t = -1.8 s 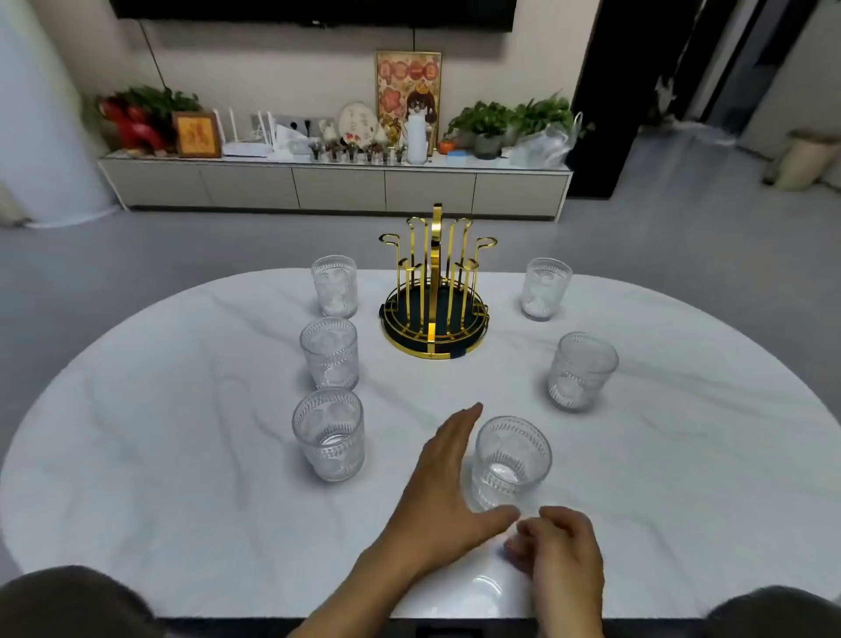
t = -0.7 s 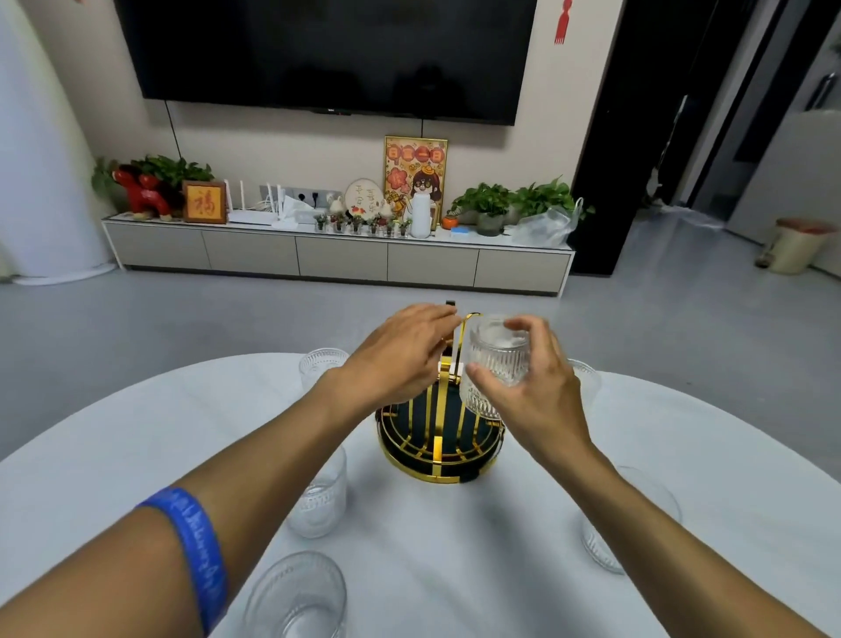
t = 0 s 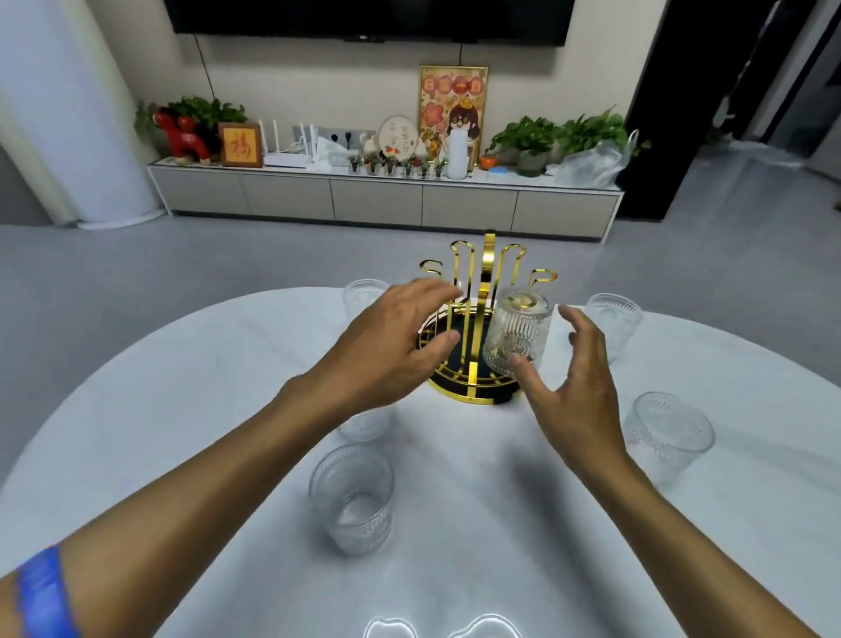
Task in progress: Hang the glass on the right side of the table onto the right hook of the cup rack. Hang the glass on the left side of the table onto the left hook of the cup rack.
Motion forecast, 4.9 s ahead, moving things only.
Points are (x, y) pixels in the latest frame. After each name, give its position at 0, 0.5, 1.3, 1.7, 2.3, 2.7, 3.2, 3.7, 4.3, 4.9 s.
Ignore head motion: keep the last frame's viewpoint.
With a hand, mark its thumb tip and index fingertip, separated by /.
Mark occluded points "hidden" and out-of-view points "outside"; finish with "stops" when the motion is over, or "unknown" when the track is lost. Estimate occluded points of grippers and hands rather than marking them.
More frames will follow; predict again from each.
clear ribbed glass: (353, 499) (365, 507) (574, 241) (545, 298) stops
clear ribbed glass: (365, 418) (365, 418) (365, 418) (365, 418) (365, 418) (373, 393) (430, 362) (434, 267) (444, 327) (444, 329)
left hand: (458, 329)/(462, 288) (383, 546)/(404, 450) (492, 239)/(492, 225) (492, 240)/(490, 223) (411, 386)/(386, 322) (398, 404)/(361, 345) (446, 422)/(445, 268) (465, 295)/(426, 214) (469, 358)/(441, 282) (488, 398)/(487, 339)
right hand: (512, 359)/(554, 314) (451, 489)/(437, 514) (566, 234)/(579, 203) (537, 299)/(536, 266) (560, 391)/(549, 365) (446, 434)/(444, 443) (414, 348)/(443, 306) (496, 261)/(480, 232) (502, 277)/(481, 231) (614, 444)/(642, 394)

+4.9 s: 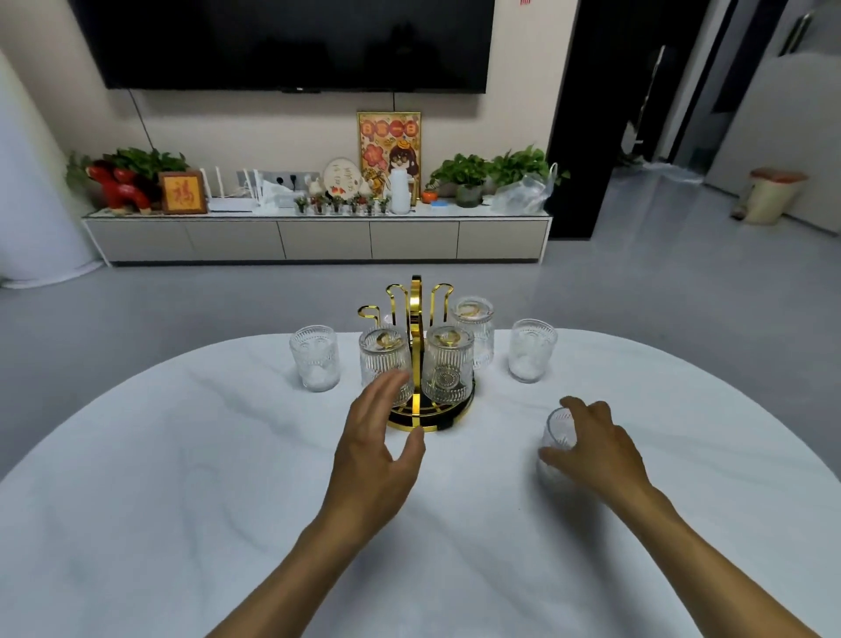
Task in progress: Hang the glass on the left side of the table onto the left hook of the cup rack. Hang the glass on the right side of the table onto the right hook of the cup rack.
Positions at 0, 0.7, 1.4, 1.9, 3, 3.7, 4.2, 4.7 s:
clear ribbed glass: (564, 445) (365, 303) (357, 297) (368, 320) (363, 329) stops
clear ribbed glass: (530, 350) (530, 350) (530, 350) (530, 350) (532, 349) (449, 249) (442, 286) (442, 307)
left hand: (421, 427)/(416, 376) (358, 296)/(363, 301) (383, 307)/(355, 268) (371, 334)/(368, 291) (423, 288)/(426, 272) stops
right hand: (538, 452)/(559, 406) (390, 290)/(404, 285) (414, 302)/(414, 295) (419, 298)/(412, 287) (510, 363)/(544, 341) (434, 250)/(471, 213) (426, 298)/(441, 262) (423, 282)/(434, 277)

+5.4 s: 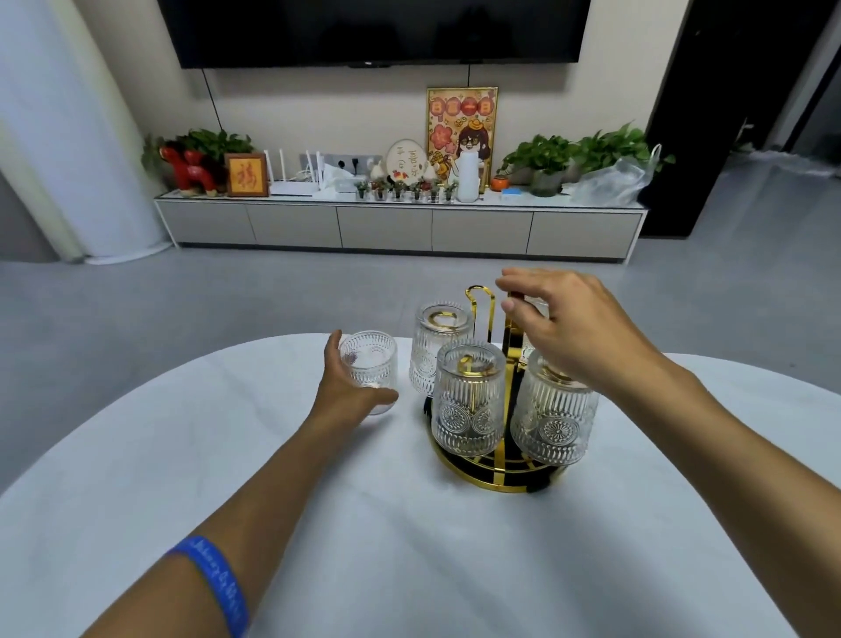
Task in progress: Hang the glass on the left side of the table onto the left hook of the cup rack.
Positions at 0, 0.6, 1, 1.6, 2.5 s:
clear ribbed glass: (369, 371) (414, 252) (470, 253) (480, 311) (475, 310)
left hand: (396, 392)/(341, 337) (434, 245)/(380, 229) (500, 264)/(467, 204) (491, 311)/(489, 286) (476, 320)/(458, 286)

